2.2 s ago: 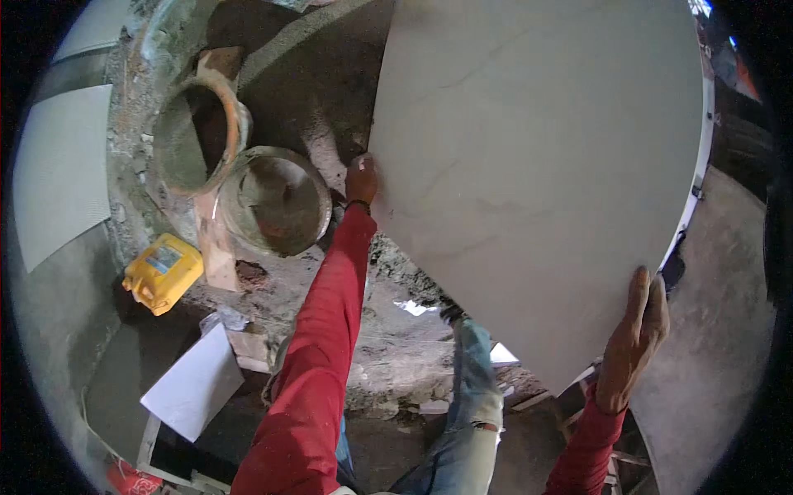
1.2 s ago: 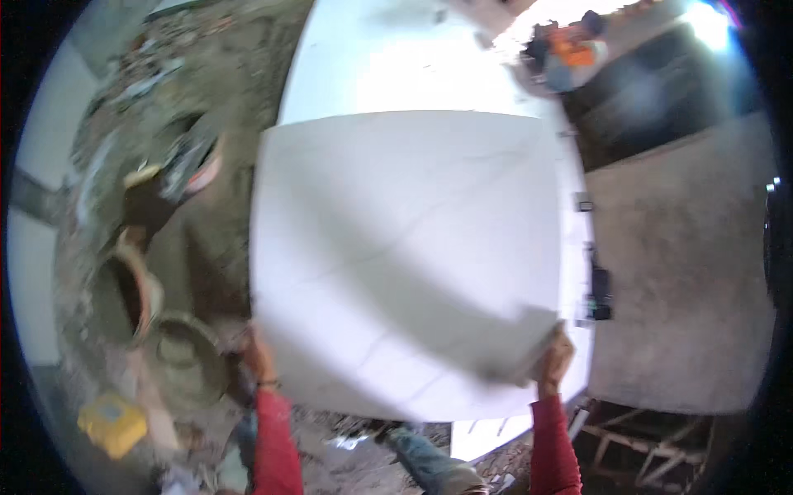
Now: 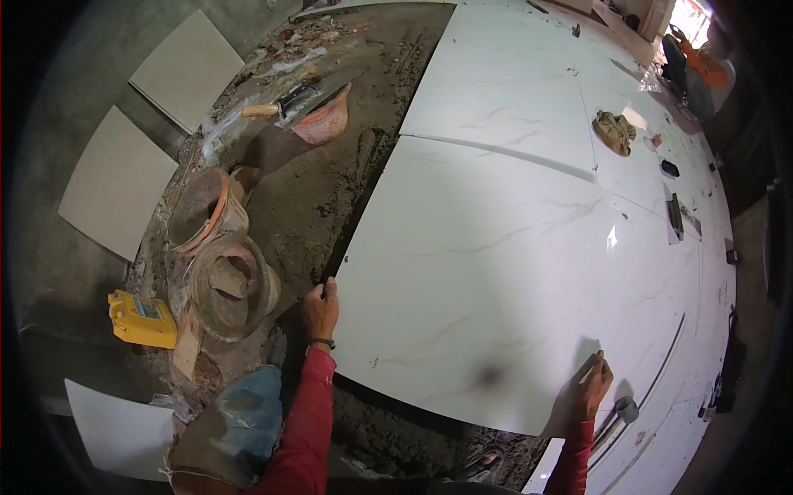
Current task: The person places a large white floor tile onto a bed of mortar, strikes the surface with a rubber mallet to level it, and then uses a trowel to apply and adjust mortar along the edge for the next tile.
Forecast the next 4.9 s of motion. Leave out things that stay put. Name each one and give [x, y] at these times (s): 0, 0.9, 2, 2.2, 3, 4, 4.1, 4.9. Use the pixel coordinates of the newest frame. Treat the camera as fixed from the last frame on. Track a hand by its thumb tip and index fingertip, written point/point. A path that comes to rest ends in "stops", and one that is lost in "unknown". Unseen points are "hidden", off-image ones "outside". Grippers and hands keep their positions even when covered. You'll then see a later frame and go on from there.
left hand: [331, 279]/[328, 296] [321, 276]/[318, 287] [332, 278]/[327, 295] [334, 279]/[329, 297] [329, 271]/[325, 284] [320, 266]/[315, 281] [324, 269]/[319, 285] [315, 254]/[296, 245]
right hand: [604, 351]/[591, 370] [584, 346]/[571, 358] [582, 339]/[581, 354] [585, 338]/[582, 355] [539, 415]/[536, 421] [514, 365]/[536, 355] [516, 368]/[537, 357] [575, 459]/[577, 466]

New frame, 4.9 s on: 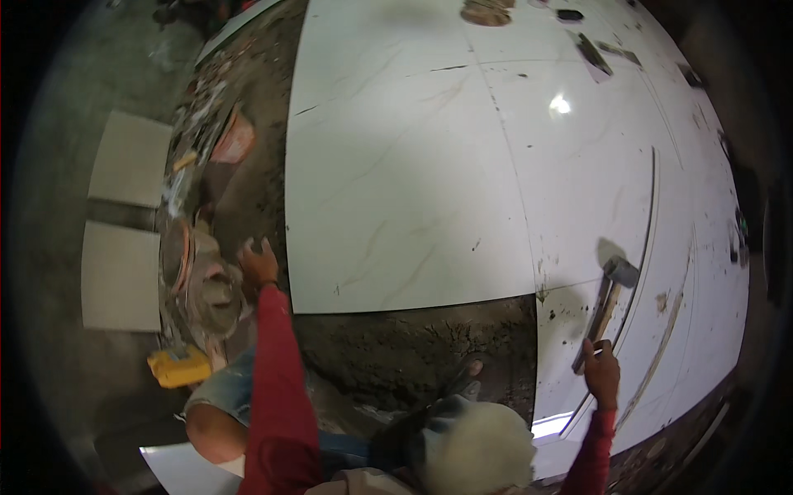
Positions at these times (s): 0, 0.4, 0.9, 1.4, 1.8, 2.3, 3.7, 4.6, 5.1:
rubber mallet with wooden handle: [607, 301] [623, 292] [495, 270] [472, 259] [446, 273] [384, 161] [355, 124] [376, 131] [348, 129]
left hand: [264, 239]/[249, 240] [259, 179]/[278, 163] [399, 307]/[394, 264] [405, 309]/[405, 271] [398, 317]/[403, 277] [392, 317]/[381, 254] [372, 246]/[331, 213] stops
right hand: [585, 343]/[596, 351] [613, 318]/[623, 315] [514, 314]/[516, 305] [497, 311]/[501, 299] [463, 320]/[477, 313] [413, 211]/[423, 201] [370, 171]/[383, 173] [380, 170]/[394, 172] [361, 176]/[370, 177]

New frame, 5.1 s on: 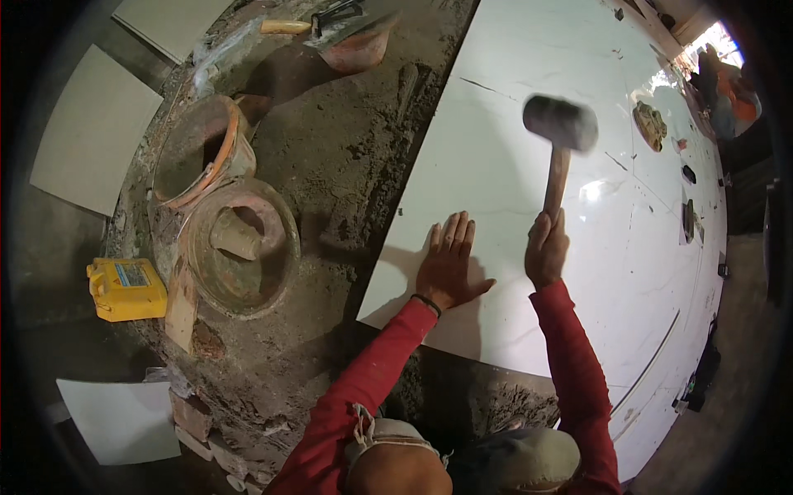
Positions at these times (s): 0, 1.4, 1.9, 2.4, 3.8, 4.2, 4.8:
rubber mallet with wooden handle: [558, 167] [607, 251] [615, 251] [610, 215] [523, 175] [500, 172] [542, 158]
left hand: [492, 281]/[470, 220] [484, 272]/[472, 220] [478, 321]/[495, 264] [480, 352]/[507, 297] [492, 351]/[521, 295] [496, 357]/[522, 299] [492, 322]/[496, 268]
right hand: [534, 218]/[536, 222] [573, 283]/[577, 286] [568, 294]/[572, 296] [572, 253]/[579, 244] [523, 229]/[529, 236] [510, 216]/[520, 222] [531, 210]/[535, 214]

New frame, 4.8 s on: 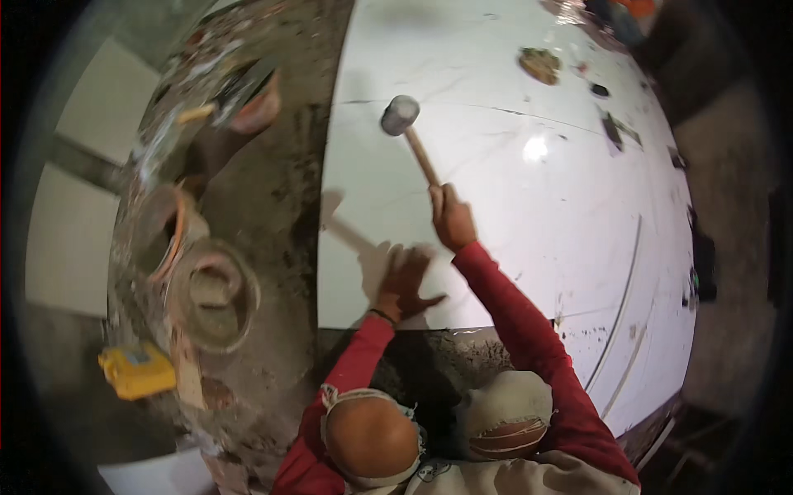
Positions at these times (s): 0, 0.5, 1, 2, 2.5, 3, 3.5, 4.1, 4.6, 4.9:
rubber mallet with wooden handle: [415, 146] [464, 218] [470, 229] stops
clear plastic cup of red spacers: [581, 69] [581, 69] [581, 69] [588, 68] [582, 78] [562, 232] [587, 310] [617, 281] [614, 267] [614, 267]
small red tile spacer: hidden hidden hidden hidden hidden hidden hidden hidden [623, 278] [584, 280]
left hand: [441, 300]/[427, 252] [387, 236]/[378, 205] [385, 189]/[378, 175] [584, 83]/[585, 64] [589, 88]/[581, 77] [570, 243]/[562, 201] [576, 316]/[609, 287] [607, 292]/[622, 266] [585, 279]/[592, 257] [580, 277]/[579, 274]
right hand: [430, 192]/[439, 194] [473, 260]/[486, 251] [562, 254]/[568, 251] [572, 193]/[591, 190] [572, 189]/[592, 184] [578, 213]/[581, 212] [570, 313]/[574, 300] [613, 287]/[615, 286] [628, 282]/[625, 286] [580, 286]/[576, 286]

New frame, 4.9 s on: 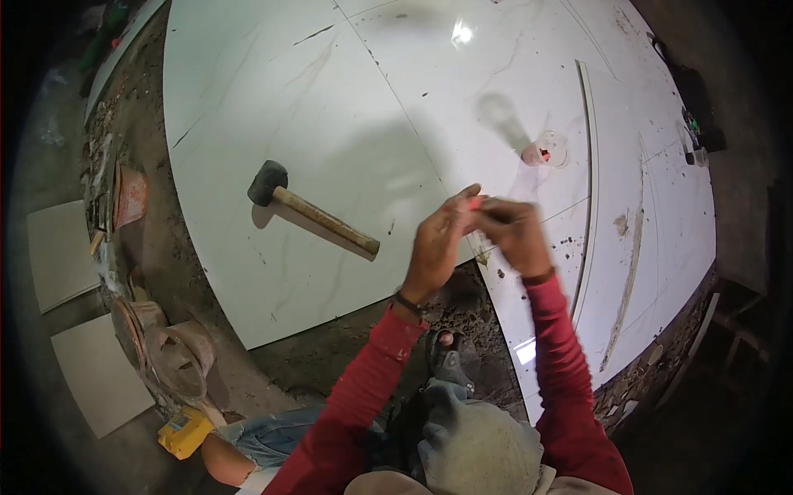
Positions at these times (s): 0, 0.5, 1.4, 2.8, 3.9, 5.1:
small red tile spacer: [476, 203] [307, 275] [382, 219] [508, 203] stops
left hand: [458, 206]/[471, 194] [287, 262]/[299, 259] [370, 230]/[376, 219] [478, 82]/[452, 52] [367, 96]/[350, 73] [318, 115]/[298, 94]
right hand: [475, 214]/[474, 212] [317, 280]/[321, 269] [390, 231]/[387, 228] outside [398, 1]/outside [350, 23]/[360, 23]

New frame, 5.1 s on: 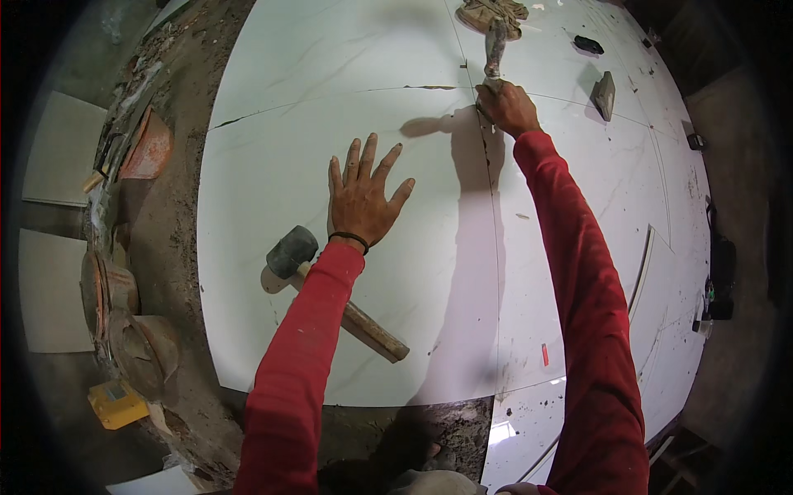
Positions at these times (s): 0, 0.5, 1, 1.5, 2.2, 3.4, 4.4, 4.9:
small red tile spacer: [545, 354] [545, 354] [550, 369] [538, 255] [486, 94] hidden hidden hidden
metal putty knife: [493, 64] [492, 71] [495, 78] [505, 78] [517, 82] [510, 76] [564, 326] [652, 435]
left hand: [409, 183]/[397, 145] [498, 162]/[496, 149] [538, 364]/[552, 357] [519, 349]/[527, 339] [480, 89]/[480, 84] [473, 90]/[477, 94] [478, 419]/[494, 404] [548, 366]/[551, 361]
right hand: [480, 89]/[488, 93] [476, 95]/[483, 92] [474, 102]/[480, 98] [483, 107]/[488, 100] [488, 113]/[494, 112] [489, 113]/[494, 115] [532, 272]/[535, 258] [620, 380]/[621, 366]

